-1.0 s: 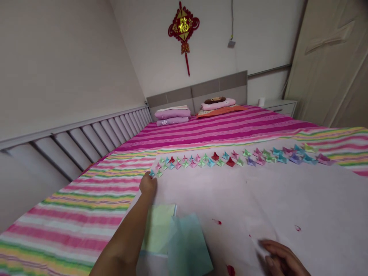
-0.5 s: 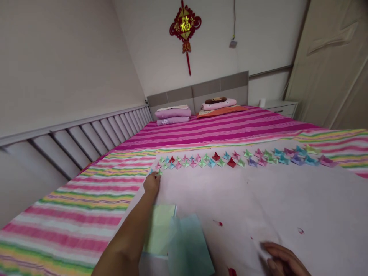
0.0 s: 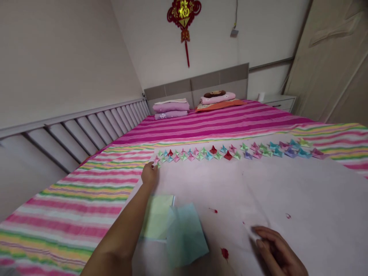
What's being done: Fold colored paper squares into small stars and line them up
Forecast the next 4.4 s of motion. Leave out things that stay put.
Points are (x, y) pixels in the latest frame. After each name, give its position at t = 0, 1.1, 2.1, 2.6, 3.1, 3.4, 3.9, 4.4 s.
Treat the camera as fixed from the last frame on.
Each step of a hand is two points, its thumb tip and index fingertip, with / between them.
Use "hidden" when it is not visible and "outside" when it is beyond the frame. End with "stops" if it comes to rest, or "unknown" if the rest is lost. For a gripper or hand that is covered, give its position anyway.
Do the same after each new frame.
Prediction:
small blue paper star: (155, 163) (145, 173) stops
left hand: (157, 166)/(155, 163) (161, 238)/(160, 216) (160, 236)/(159, 217) (158, 238)/(159, 218) (157, 237)/(158, 218) (160, 239)/(159, 216) (161, 236)/(160, 216) (155, 225)/(156, 226)

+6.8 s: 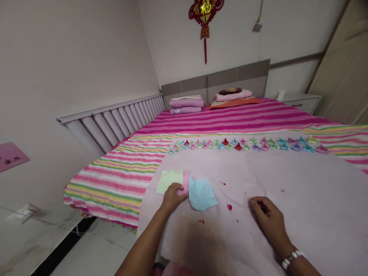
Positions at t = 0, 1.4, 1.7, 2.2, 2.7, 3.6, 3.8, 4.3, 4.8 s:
pink paper square: (184, 184) (176, 175) (172, 169) (219, 218) (248, 238) (260, 250) (261, 249) (270, 257) (255, 251)
light blue paper square: (202, 193) (202, 193) (202, 193) (202, 193) (203, 195) (170, 183) (171, 188) stops
left hand: (187, 195)/(184, 191) (168, 171)/(171, 172) (159, 165)/(165, 163) (203, 197)/(202, 204) (202, 197)/(195, 191) (181, 190)/(178, 185) (216, 224)/(217, 224) (234, 236)/(221, 221) (256, 256)/(260, 255)
right hand: (252, 200)/(251, 202) (252, 200)/(251, 202) (251, 200)/(251, 202) (246, 198)/(235, 195) (252, 226)/(242, 217) (268, 236)/(261, 229) (271, 234)/(264, 230) (277, 237)/(264, 231) (256, 247)/(256, 230)

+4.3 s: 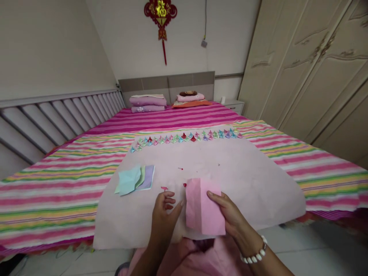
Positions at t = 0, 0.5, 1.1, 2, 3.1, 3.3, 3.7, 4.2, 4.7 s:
pink paper square: (204, 206) (196, 207) (193, 208) (185, 196) (188, 195) (185, 197) (193, 204) (196, 209) (197, 212)
left hand: (184, 203)/(176, 197) (196, 209)/(200, 209) (189, 200)/(195, 204) (184, 196)/(190, 195) (192, 206)/(192, 202) (191, 205)/(191, 202) (194, 210)/(195, 212) (192, 210)/(185, 211) (192, 210)/(189, 201)
right hand: (207, 192)/(201, 191) (195, 202)/(197, 192) (198, 207)/(196, 205) (199, 219)/(194, 204) (200, 202)/(201, 203) (198, 205)/(200, 208) (196, 207)/(196, 206) (197, 198)/(194, 196) (198, 202)/(198, 198)

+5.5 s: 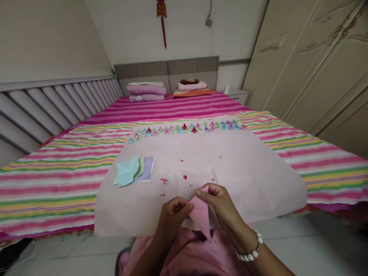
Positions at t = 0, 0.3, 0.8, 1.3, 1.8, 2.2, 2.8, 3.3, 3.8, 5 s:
pink paper square: (201, 211) (197, 204) (193, 204) (198, 202) (199, 206) (199, 208) (199, 208) (199, 201) (197, 198) (191, 204)
left hand: (193, 204)/(191, 208) (190, 198)/(188, 204) (192, 199)/(192, 204) (194, 201)/(191, 210) (192, 203)/(191, 213) (193, 205)/(193, 214) (194, 206)/(193, 215) (194, 199)/(191, 207) (200, 200)/(194, 187) (192, 202)/(193, 191)
right hand: (195, 191)/(200, 196) (196, 198)/(193, 194) (189, 208)/(201, 213) (193, 198)/(199, 205) (201, 191)/(206, 205) (200, 191)/(205, 204) (200, 191)/(204, 202) (196, 199)/(199, 198) (199, 200)/(193, 197) (201, 201)/(191, 198)

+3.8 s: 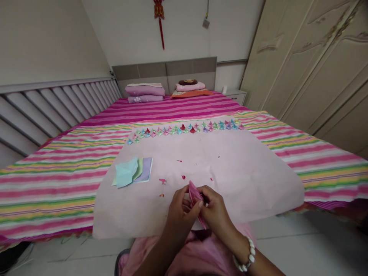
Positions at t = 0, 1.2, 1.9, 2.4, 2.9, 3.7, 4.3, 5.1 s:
pink paper square: (195, 198) (189, 203) (193, 188) (191, 194) (193, 191) (196, 188) (197, 192) (195, 190)
left hand: (198, 200)/(193, 187) (191, 202)/(192, 191) (193, 196)/(197, 191) (193, 192)/(195, 193) (193, 180)/(192, 192) (195, 193)/(192, 177) (192, 195)/(197, 193) (192, 193)/(182, 175)
right hand: (197, 200)/(191, 196) (199, 200)/(189, 198) (197, 196)/(198, 189) (193, 196)/(196, 199) (191, 198)/(194, 206) (194, 197)/(196, 205) (195, 198)/(196, 205) (196, 194)/(195, 202)

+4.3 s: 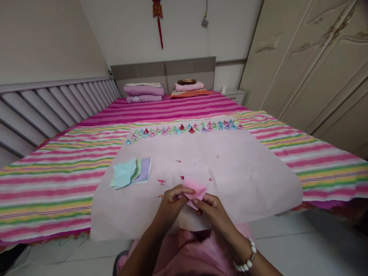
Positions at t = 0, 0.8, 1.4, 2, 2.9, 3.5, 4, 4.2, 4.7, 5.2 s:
pink paper square: (195, 193) (193, 191) (194, 193) (194, 193) (197, 202) (194, 198) (192, 196) (189, 193) (192, 205) (194, 207)
left hand: (190, 196)/(195, 194) (190, 194)/(181, 176) (190, 194)/(187, 188) (193, 200)/(193, 189) (195, 200)/(197, 201) (183, 190)/(187, 190) (193, 198)/(194, 197) (187, 194)/(185, 199) (189, 202)/(184, 208) (189, 204)/(186, 210)
right hand: (193, 198)/(195, 206) (194, 195)/(194, 203) (197, 193)/(199, 196) (197, 195)/(199, 196) (197, 199)/(199, 201) (201, 190)/(200, 194) (198, 196)/(199, 198) (195, 198)/(199, 202) (195, 196)/(198, 206) (195, 198)/(198, 207)

